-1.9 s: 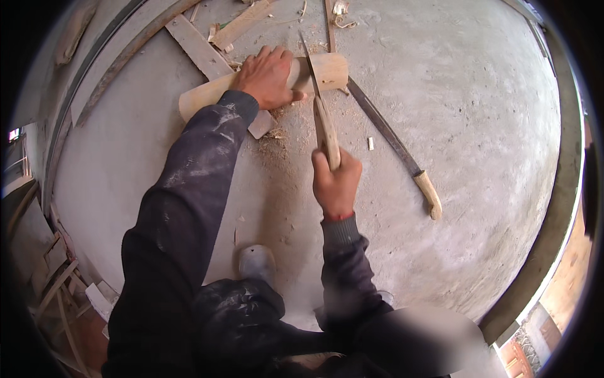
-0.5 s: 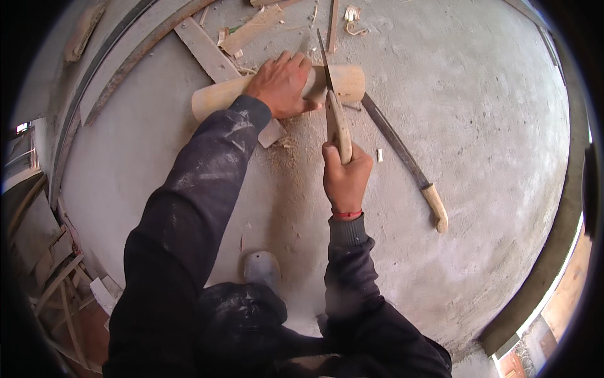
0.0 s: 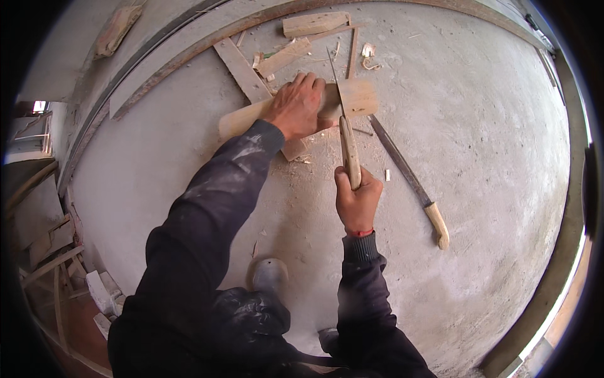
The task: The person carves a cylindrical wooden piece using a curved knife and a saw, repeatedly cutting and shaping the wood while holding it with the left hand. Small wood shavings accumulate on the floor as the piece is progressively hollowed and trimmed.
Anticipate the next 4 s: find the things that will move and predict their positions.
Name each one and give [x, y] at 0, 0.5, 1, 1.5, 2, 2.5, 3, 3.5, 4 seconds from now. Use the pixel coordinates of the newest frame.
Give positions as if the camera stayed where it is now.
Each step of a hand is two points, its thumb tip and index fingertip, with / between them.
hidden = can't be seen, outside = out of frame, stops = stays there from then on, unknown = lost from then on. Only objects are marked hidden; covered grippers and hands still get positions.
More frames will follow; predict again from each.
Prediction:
split bamboo tube section: [297, 111] [241, 135] [230, 139] [234, 142] stops
hand saw with wooden handle: [344, 121] [265, 134] [255, 138] [272, 167] [258, 127] [263, 142] [259, 129] [256, 132] [274, 164]
left hand: [325, 123]/[315, 90] [262, 138]/[242, 113] [257, 138]/[233, 112] [265, 140]/[239, 118] [266, 136]/[240, 112] [267, 139]/[241, 117] [272, 141]/[245, 117] [266, 145]/[243, 120] [265, 140]/[241, 116]
right hand: [336, 170]/[336, 173] [272, 181]/[278, 179] [258, 178]/[267, 173] [273, 197]/[279, 197] [269, 163]/[279, 169] [270, 177]/[280, 178] [264, 155]/[271, 159] [261, 161]/[267, 163] [279, 200]/[285, 200]

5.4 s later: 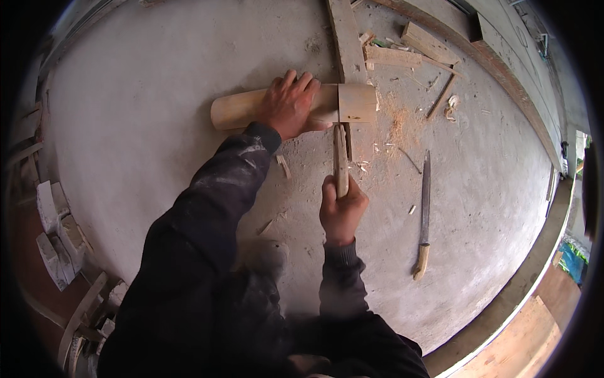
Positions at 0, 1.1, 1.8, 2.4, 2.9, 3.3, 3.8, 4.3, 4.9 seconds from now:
hand saw with wooden handle: [341, 137] [339, 126] [349, 119] [350, 115] [349, 132] [350, 143] [347, 112] [348, 126] [352, 107]
left hand: [323, 122]/[312, 85] [323, 112]/[315, 73] [325, 106]/[308, 70] [327, 117]/[312, 88] [324, 111]/[307, 81] [324, 115]/[309, 83] [326, 114]/[313, 85] [322, 112]/[312, 82] [325, 112]/[320, 85]
right hand: [326, 179]/[329, 182] [329, 152]/[333, 156] [346, 160]/[347, 164] [347, 159]/[350, 164] [346, 172]/[350, 178] [346, 180]/[350, 188] [342, 151]/[347, 156] [347, 161]/[352, 170] [347, 137]/[353, 150]

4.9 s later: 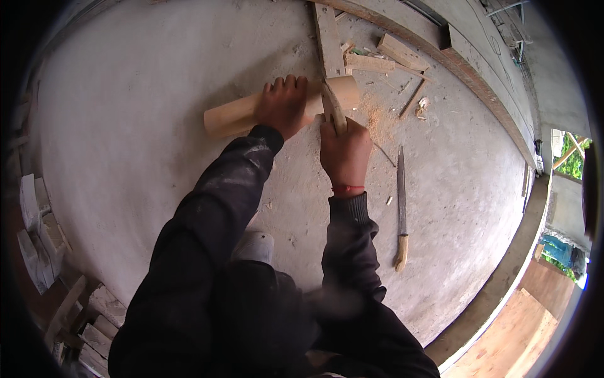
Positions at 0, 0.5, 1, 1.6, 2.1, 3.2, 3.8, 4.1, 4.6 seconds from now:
hand saw with wooden handle: [332, 102] [339, 130] [334, 130] [335, 120] [332, 97] [337, 101] [337, 145] [331, 129] [333, 108]
right hand: [328, 127]/[333, 139] [337, 170]/[339, 177] [327, 178]/[328, 183] [330, 160]/[333, 171] [333, 138]/[338, 148] [348, 140]/[342, 150] [339, 189]/[342, 208] [329, 168]/[335, 190] [335, 125]/[341, 149]

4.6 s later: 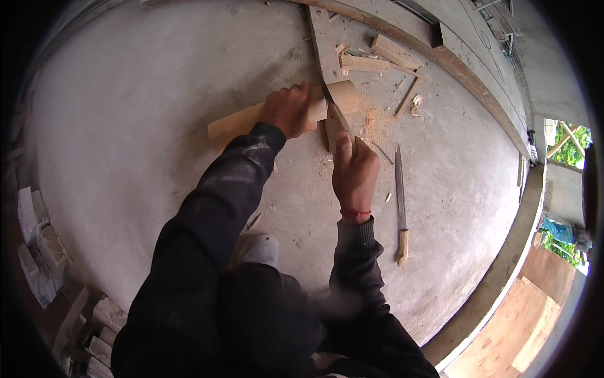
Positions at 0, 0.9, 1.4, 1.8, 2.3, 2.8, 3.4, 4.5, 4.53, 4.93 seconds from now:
split bamboo tube section: [283, 114] [286, 119] [291, 126] [291, 125] [291, 117] [292, 124] [298, 134] [418, 117] [419, 118] [400, 113]
hand saw with wooden handle: [336, 112] [335, 111] [344, 119] [351, 124] [343, 144] [342, 124] [342, 118] [367, 212] stops
long knife with wooden handle: [401, 205] [401, 205] [401, 205] [401, 205] [401, 205] [401, 205] [401, 205] [393, 206] [391, 207] [389, 202]
left hand: [309, 119]/[303, 94] [312, 119]/[304, 97] [314, 128]/[312, 108] [316, 127]/[316, 107] [315, 124]/[312, 99] [314, 131]/[308, 105] [321, 135]/[319, 116] [430, 120]/[419, 104] [434, 119]/[423, 104] [407, 119]/[400, 100]
right hand: [338, 128]/[344, 151] [338, 129]/[343, 149] [351, 150]/[356, 170] [364, 161]/[350, 178] [347, 179]/[347, 200] [342, 158]/[346, 179] [347, 141]/[350, 159] [398, 223]/[414, 219] [398, 226]/[412, 222] [393, 234]/[399, 228]

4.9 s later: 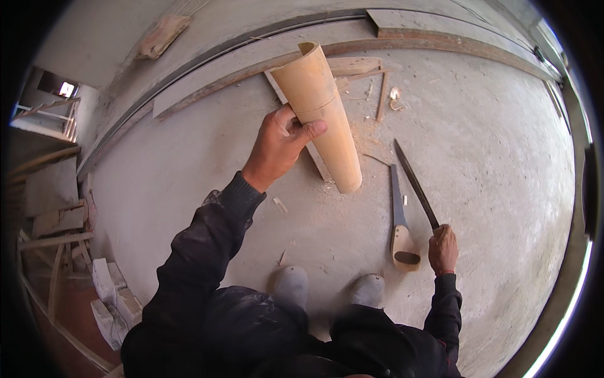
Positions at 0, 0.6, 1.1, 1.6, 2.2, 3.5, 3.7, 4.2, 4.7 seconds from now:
split bamboo tube section: [322, 120] [233, 154] [233, 159] [233, 161] [233, 161] [247, 143] [238, 123] [254, 130] [248, 133]
long knife with wooden handle: [425, 205] [259, 124] [238, 157] [236, 162] [235, 162] [240, 142] [253, 130] [252, 127] [240, 131]
left hand: [323, 122]/[323, 109] [237, 167]/[235, 160] [243, 172]/[240, 168] [244, 173]/[241, 171] [245, 172]/[243, 171] [263, 174]/[256, 171] [253, 164]/[247, 166] [266, 172]/[260, 172] [264, 169]/[256, 165]
right hand: [436, 237]/[441, 228] [317, 225]/[312, 185] [289, 228]/[276, 198] [282, 232]/[270, 207] [281, 228]/[269, 207] [285, 213]/[274, 189] [285, 218]/[274, 190] [287, 201]/[283, 181] [285, 204]/[278, 183]

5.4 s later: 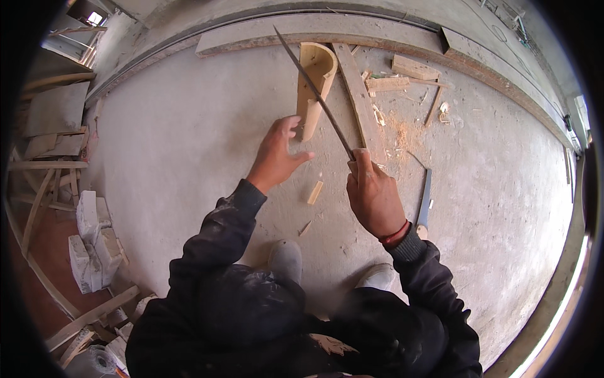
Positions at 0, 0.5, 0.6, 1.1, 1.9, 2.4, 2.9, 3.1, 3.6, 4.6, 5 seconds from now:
split bamboo tube section: [314, 89] [310, 121] [286, 117] [272, 126] stops
long knife with wooden handle: [324, 106] [411, 105] [404, 115] [401, 159] [381, 154] [374, 155] [371, 151] [371, 151] [374, 150] [377, 159] [377, 158]
small flat bamboo strip: [315, 193] [315, 193] [315, 193] [308, 188] [404, 130] [402, 130] [405, 130] [404, 129] [406, 130] [407, 130] [409, 112]
left hand: [312, 149]/[295, 119] [309, 122]/[308, 118] [284, 117]/[286, 113] [304, 189]/[309, 177] [365, 137]/[367, 133] [364, 139]/[366, 135] [362, 137]/[364, 132] [361, 135]/[362, 131] [363, 137]/[364, 132] [364, 138]/[364, 133] [343, 108]/[340, 104]
right hand: [352, 173]/[353, 155] [384, 158]/[401, 136] [393, 168]/[408, 148] [401, 219]/[412, 201] [385, 205]/[396, 176] [377, 204]/[387, 174] [375, 201]/[386, 172] [378, 201]/[386, 171] [379, 199]/[388, 170] [378, 202]/[387, 175] [381, 203]/[389, 179]

